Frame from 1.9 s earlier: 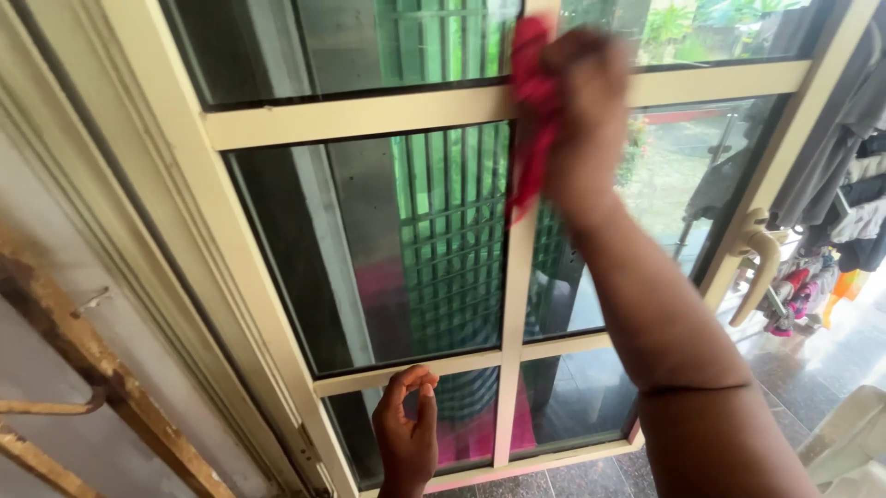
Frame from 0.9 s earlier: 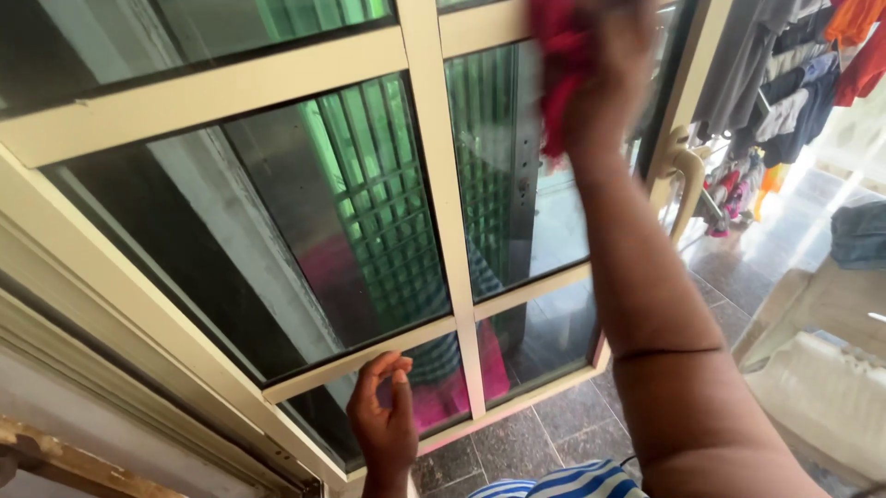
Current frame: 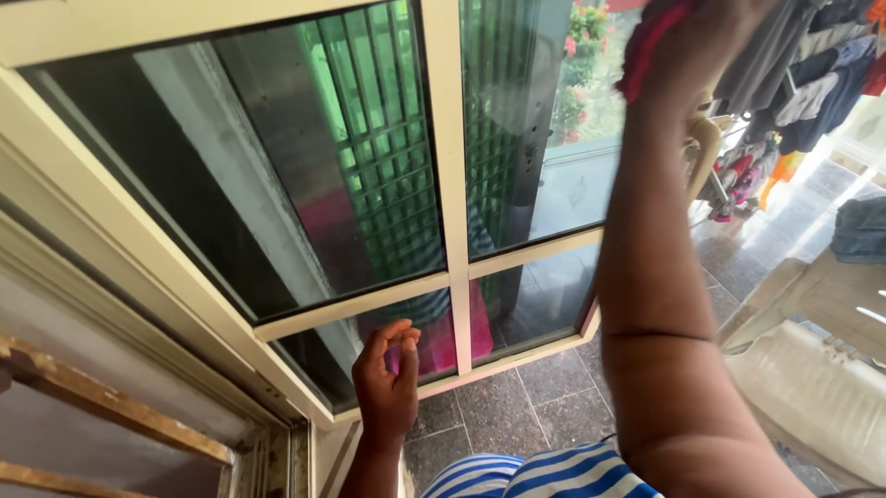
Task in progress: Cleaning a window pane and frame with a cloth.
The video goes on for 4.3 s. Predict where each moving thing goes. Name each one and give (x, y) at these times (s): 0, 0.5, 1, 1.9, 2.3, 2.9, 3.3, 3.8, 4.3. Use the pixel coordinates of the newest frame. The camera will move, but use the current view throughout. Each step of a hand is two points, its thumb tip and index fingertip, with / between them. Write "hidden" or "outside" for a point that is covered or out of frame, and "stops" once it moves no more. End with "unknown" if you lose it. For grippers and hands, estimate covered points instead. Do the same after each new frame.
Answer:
red cloth: (648, 48) (476, 239) (466, 254) (450, 278) (352, 329) (330, 369) (353, 295) (394, 229) (419, 225)
left hand: (411, 339)/(408, 324) (417, 343)/(414, 327) (417, 352)/(415, 336) (386, 365)/(382, 351) (373, 378)/(365, 362) (323, 366)/(310, 336) (367, 359)/(351, 299) (375, 360)/(366, 329) (370, 363)/(365, 340)
right hand: (472, 62)/(482, 27) (479, 233)/(483, 217) unknown

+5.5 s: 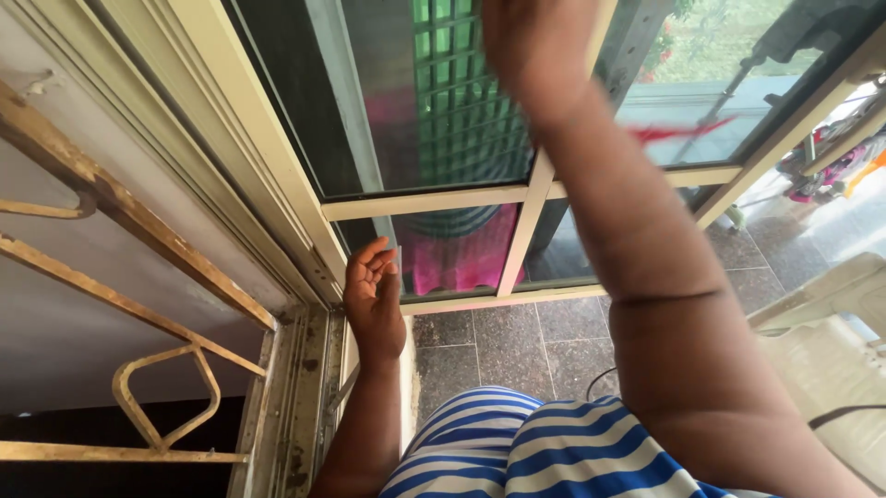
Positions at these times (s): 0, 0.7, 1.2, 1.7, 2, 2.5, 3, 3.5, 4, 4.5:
red cloth: hidden hidden (324, 221) (397, 225) (471, 200) (550, 268) (567, 260) (531, 240) (475, 292) (543, 238)
left hand: (392, 264)/(384, 242) (366, 278)/(359, 259) (376, 283)/(370, 264) (384, 286)/(379, 269) (414, 282)/(413, 267) (462, 284)/(461, 272) (512, 300)/(512, 287) (484, 297)/(482, 283) (447, 296)/(457, 274) (527, 304)/(536, 279)

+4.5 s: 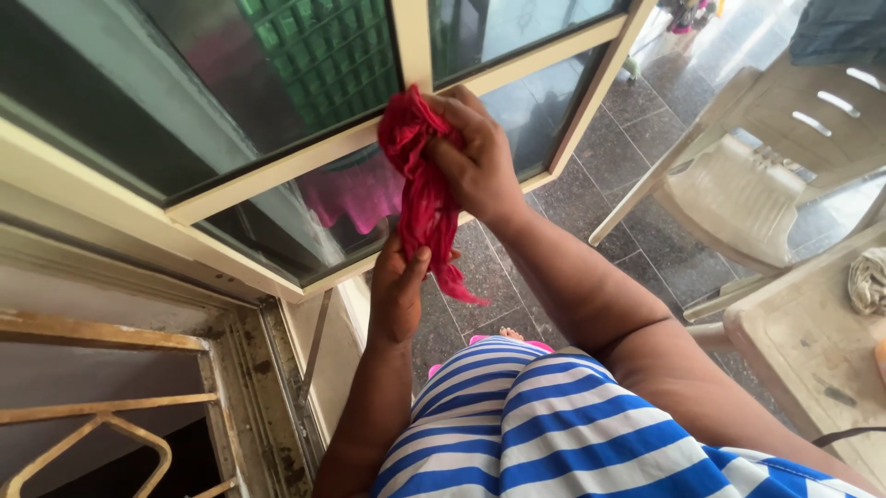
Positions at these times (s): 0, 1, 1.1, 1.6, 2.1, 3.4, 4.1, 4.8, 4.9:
red cloth: (422, 173) (321, 266) (327, 259) (413, 174) (380, 146) (448, 117) (572, 65) (550, 109) (600, 72)
left hand: (428, 249)/(436, 217) (293, 263)/(292, 239) (289, 258)/(287, 230) (369, 240)/(343, 196) (345, 246)/(336, 221) (417, 214)/(414, 194) (405, 229)/(402, 210) (463, 212)/(464, 199) (471, 208)/(473, 196)
right hand: (439, 147)/(417, 104) (359, 281)/(328, 199) (360, 284)/(335, 194) (432, 188)/(429, 147) (392, 173)/(389, 138) (452, 132)/(443, 85) (568, 73)/(573, 44) (554, 131)/(548, 81) (584, 97)/(599, 40)

